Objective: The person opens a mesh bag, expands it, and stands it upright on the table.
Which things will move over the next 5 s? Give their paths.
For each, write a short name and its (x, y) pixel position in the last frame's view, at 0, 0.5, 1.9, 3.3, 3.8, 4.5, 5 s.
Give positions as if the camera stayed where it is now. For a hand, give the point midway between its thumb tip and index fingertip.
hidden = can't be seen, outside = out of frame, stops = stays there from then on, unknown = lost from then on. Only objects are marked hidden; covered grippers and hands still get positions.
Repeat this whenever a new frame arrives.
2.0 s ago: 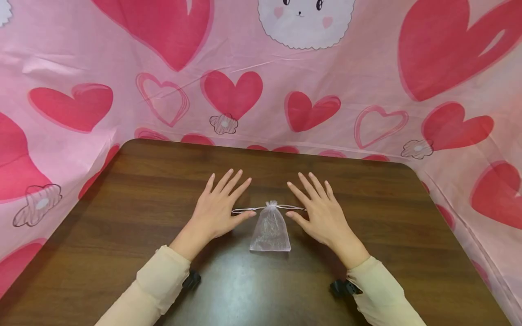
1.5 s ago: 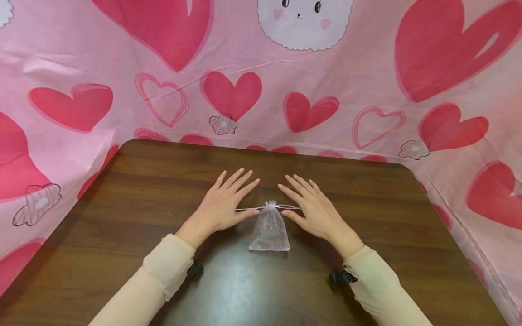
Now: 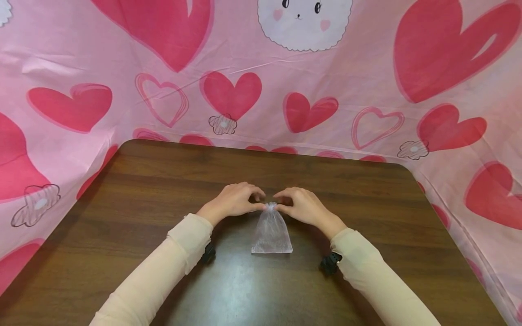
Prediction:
sheer mesh drawstring bag: (272, 231) (275, 233) (270, 240) (267, 245) (267, 242) (271, 242) (273, 241)
left hand: (265, 205) (266, 210) (266, 213) (269, 221) (265, 220) (262, 220) (260, 220)
right hand: (274, 205) (274, 211) (279, 213) (280, 225) (282, 224) (290, 225) (293, 224)

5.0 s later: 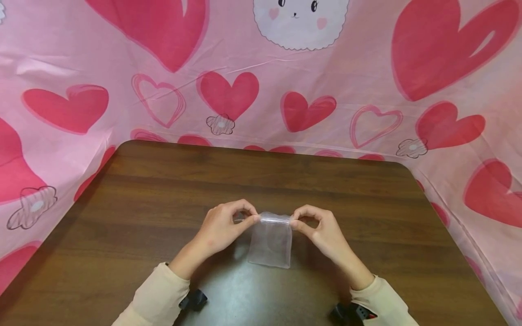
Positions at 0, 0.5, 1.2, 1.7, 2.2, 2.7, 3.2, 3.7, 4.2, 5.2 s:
sheer mesh drawstring bag: (272, 241) (272, 243) (271, 243) (268, 237) (268, 235) (265, 229) (267, 230) (267, 231) (270, 231) (273, 220)
left hand: (258, 220) (256, 220) (256, 220) (253, 216) (252, 213) (255, 214) (257, 214) (257, 215) (260, 211) (262, 208)
right hand: (292, 224) (295, 225) (294, 226) (294, 222) (293, 221) (289, 215) (289, 215) (287, 217) (285, 215) (289, 212)

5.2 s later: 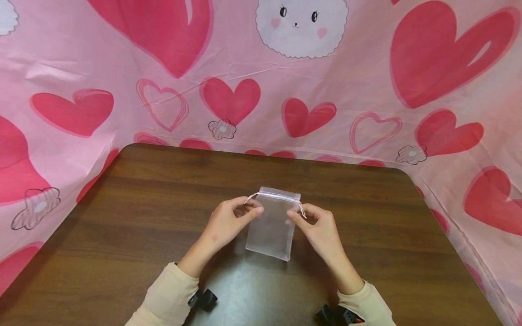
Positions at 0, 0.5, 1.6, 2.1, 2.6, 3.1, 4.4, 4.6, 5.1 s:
sheer mesh drawstring bag: (272, 224) (272, 214) (276, 204) (269, 204) (278, 214) (276, 215) (272, 222) (275, 225) (272, 231)
left hand: (262, 212) (258, 209) (260, 209) (255, 205) (254, 202) (263, 212) (266, 218) (269, 222) (270, 216)

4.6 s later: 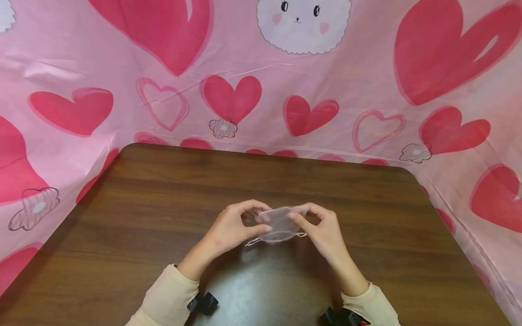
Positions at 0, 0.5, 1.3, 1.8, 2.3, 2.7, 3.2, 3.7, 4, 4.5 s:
right hand: (290, 217) (284, 222) (283, 223) (293, 213) (281, 220) (283, 221) (287, 217) (286, 219) (281, 222) (280, 224)

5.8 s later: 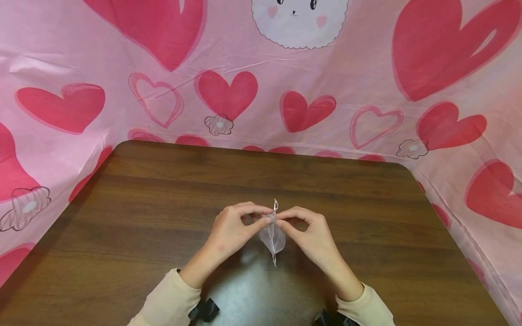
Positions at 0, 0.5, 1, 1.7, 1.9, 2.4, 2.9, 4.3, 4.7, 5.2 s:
sheer mesh drawstring bag: (273, 234) (269, 231) (267, 229) (272, 227) (270, 229) (264, 229) (267, 228) (267, 227) (269, 230) (266, 232)

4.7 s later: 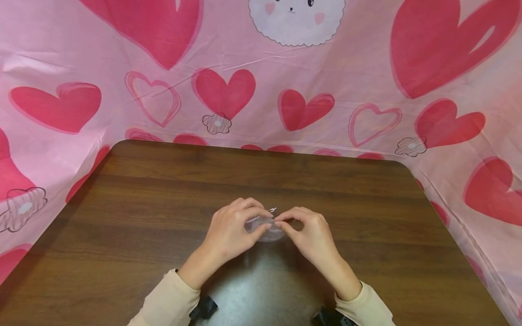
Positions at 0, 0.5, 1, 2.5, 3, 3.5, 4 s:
left hand: (269, 223) (264, 222) (259, 215) (272, 223) (264, 219) stops

